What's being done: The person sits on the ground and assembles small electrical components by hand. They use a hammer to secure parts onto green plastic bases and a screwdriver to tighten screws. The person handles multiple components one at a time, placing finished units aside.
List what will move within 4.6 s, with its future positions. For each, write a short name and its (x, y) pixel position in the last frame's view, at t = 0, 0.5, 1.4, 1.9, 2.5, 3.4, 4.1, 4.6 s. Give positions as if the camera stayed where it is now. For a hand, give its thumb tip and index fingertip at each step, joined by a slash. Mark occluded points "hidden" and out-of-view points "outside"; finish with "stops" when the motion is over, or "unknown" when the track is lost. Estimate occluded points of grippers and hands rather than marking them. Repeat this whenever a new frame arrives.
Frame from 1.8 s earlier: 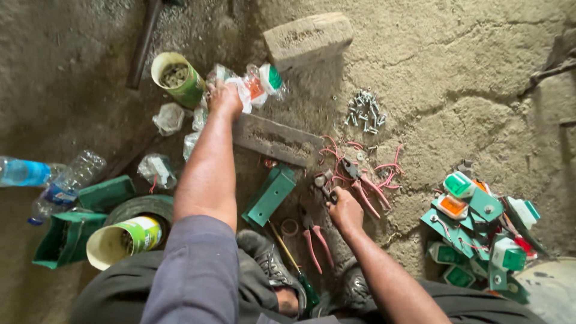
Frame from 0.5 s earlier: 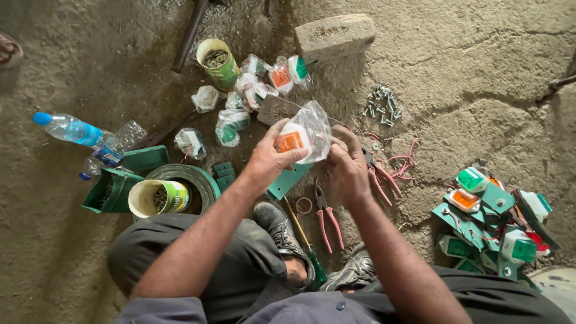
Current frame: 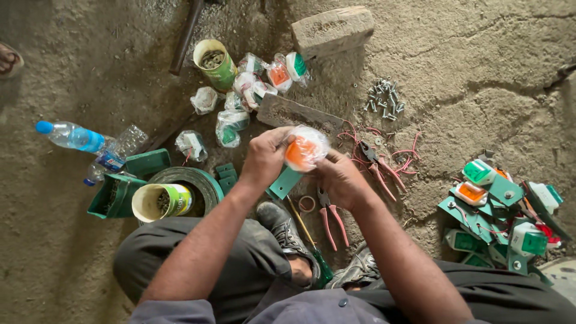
orange and white marker lamp: (303, 151) (326, 137) (301, 159) (294, 157) (298, 193) (283, 184) (282, 184) (282, 155)
clear plastic wrapper: (311, 146) (317, 261) (333, 269) stops
green base strip with holes: (287, 180) (287, 180) (287, 180) (287, 180) (287, 180) (287, 180) (284, 169) (277, 166)
left hand: (293, 137)/(295, 130) (313, 199)/(311, 185) (299, 157)/(309, 140) (307, 165)/(303, 145) (308, 175)/(313, 168) (291, 171)/(291, 170) (290, 169)/(287, 168) (299, 161)/(295, 161)
right hand: (318, 154)/(309, 145) (333, 149)/(337, 141) (305, 164)/(302, 150) (309, 157)/(306, 162) (313, 167)/(312, 161) (295, 170)/(318, 176) (306, 171)/(312, 167) (307, 166)/(309, 158)

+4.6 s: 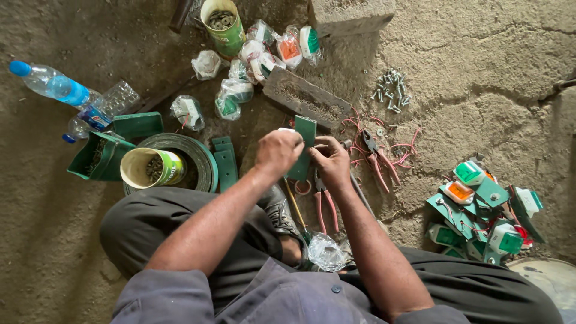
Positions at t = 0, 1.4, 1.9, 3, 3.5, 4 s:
orange and white marker lamp: (286, 135) (302, 158) (314, 146) (305, 130) (309, 133) (310, 134)
green base strip with holes: (302, 147) (313, 146) (323, 135) (291, 126) (284, 138) (303, 132)
left hand: (303, 142)/(299, 142) (306, 149)/(308, 140) (314, 146)/(319, 123) (309, 126)/(305, 112) (314, 134)/(313, 120) (315, 140)/(313, 121)
right hand: (310, 149)/(313, 141) (320, 142)/(319, 140) (339, 111)/(333, 114) (301, 147)/(320, 113) (299, 154)/(320, 110) (297, 155)/(322, 114)

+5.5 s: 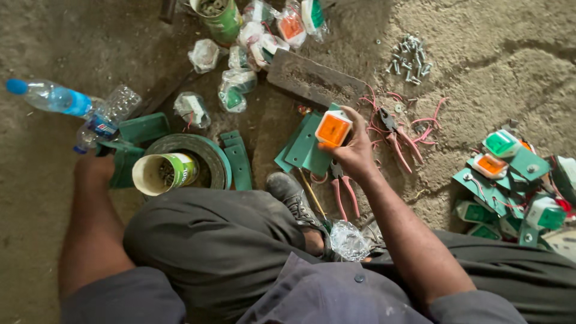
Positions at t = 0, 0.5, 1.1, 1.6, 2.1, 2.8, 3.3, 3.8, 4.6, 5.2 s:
orange and white marker lamp: (333, 130) (332, 130) (331, 130) (400, 90) (453, 73) (441, 83) (433, 82) (377, 99) (319, 112) (293, 102)
green base strip with holes: (322, 148) (321, 149) (322, 150) (378, 111) (422, 93) (412, 102) (406, 102) (363, 121) (316, 134) (290, 121)
handful of small nails: hidden hidden hidden (88, 155) (37, 125) (337, 141) (337, 135) hidden hidden hidden
left hand: (114, 149)/(101, 151) (124, 156)/(114, 165) (116, 158)/(109, 157) (96, 158)/(89, 154) (50, 130)/(46, 123) (340, 146)/(339, 138) (341, 140)/(337, 135) (368, 98)/(364, 93) (325, 122)/(321, 103) (300, 104)/(298, 95)
right hand: (320, 147)/(341, 107) (317, 148)/(337, 109) (319, 148)/(340, 109) (379, 105)/(414, 70) (428, 87)/(471, 55) (419, 95)/(456, 68) (411, 92)/(446, 66) (367, 117)/(389, 72) (329, 135)/(323, 123) (344, 147)/(342, 147)

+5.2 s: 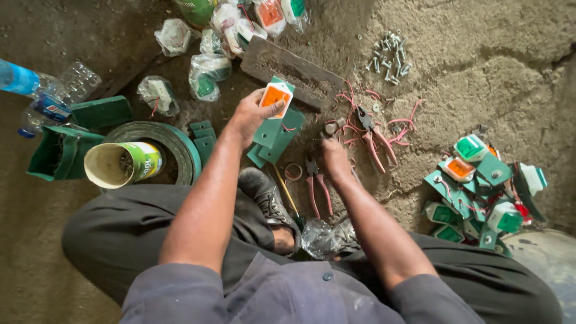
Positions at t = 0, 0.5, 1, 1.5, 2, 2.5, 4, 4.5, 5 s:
small metal hammer: (349, 165) (349, 165) (349, 165) (349, 165) (349, 165) (349, 165) (315, 112) (310, 109) (330, 101)
right hand: (325, 147)/(323, 146) (321, 154)/(317, 146) (316, 151)/(318, 147) (305, 92)/(303, 88) (292, 87)/(287, 83) (290, 86)/(287, 80) (310, 112)/(307, 99) (312, 110)/(312, 96) (320, 106)/(317, 85)

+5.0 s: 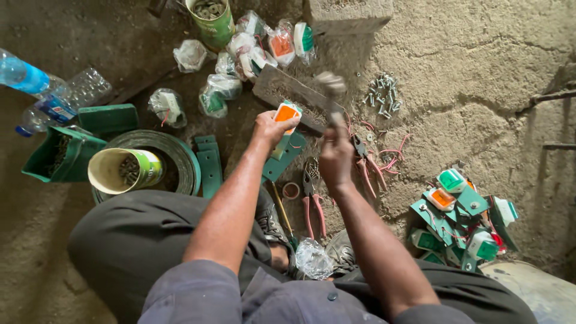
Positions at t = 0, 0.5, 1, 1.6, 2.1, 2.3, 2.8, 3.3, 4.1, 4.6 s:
orange and white marker lamp: (287, 117) (285, 107) (307, 112) (316, 143) (320, 137) (320, 137) (300, 131) (285, 120) stops
green base strip with holes: (282, 140) (283, 129) (316, 128) (337, 141) (335, 123) (332, 122) (306, 116) (294, 106) stops
small metal hammer: (337, 124) (360, 183) (351, 196) stops
left hand: (296, 121)/(289, 121) (295, 111)/(283, 104) (311, 110)/(307, 101) (314, 149)/(320, 130) (322, 136)/(320, 130) (322, 134)/(320, 128) (305, 125)/(298, 121) (296, 122)/(287, 116) (299, 125)/(283, 115) (296, 129)/(278, 117)
right hand: (324, 128)/(323, 110) (354, 184)/(360, 172) (321, 149)/(326, 138) (355, 138)/(345, 140) (326, 151)/(324, 129) (324, 150)/(319, 140) (328, 149)/(335, 136) (319, 169)/(318, 160) (320, 141)/(321, 137) (301, 112)/(300, 109)

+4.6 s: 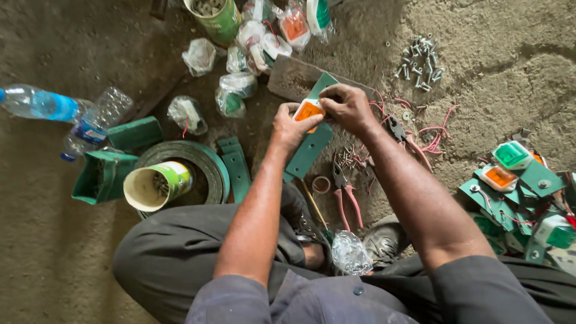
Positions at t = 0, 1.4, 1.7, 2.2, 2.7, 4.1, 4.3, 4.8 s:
small metal hammer: (378, 182) (385, 172) (358, 130) (353, 118) (346, 118) (342, 106) (335, 99) (333, 94)
right hand: (322, 101)/(322, 97) (380, 167)/(379, 166) (356, 123)/(353, 103) (350, 116)/(347, 98) (338, 116)/(334, 94) (328, 113)/(321, 104) (321, 111)/(315, 103) (322, 102)/(320, 98)

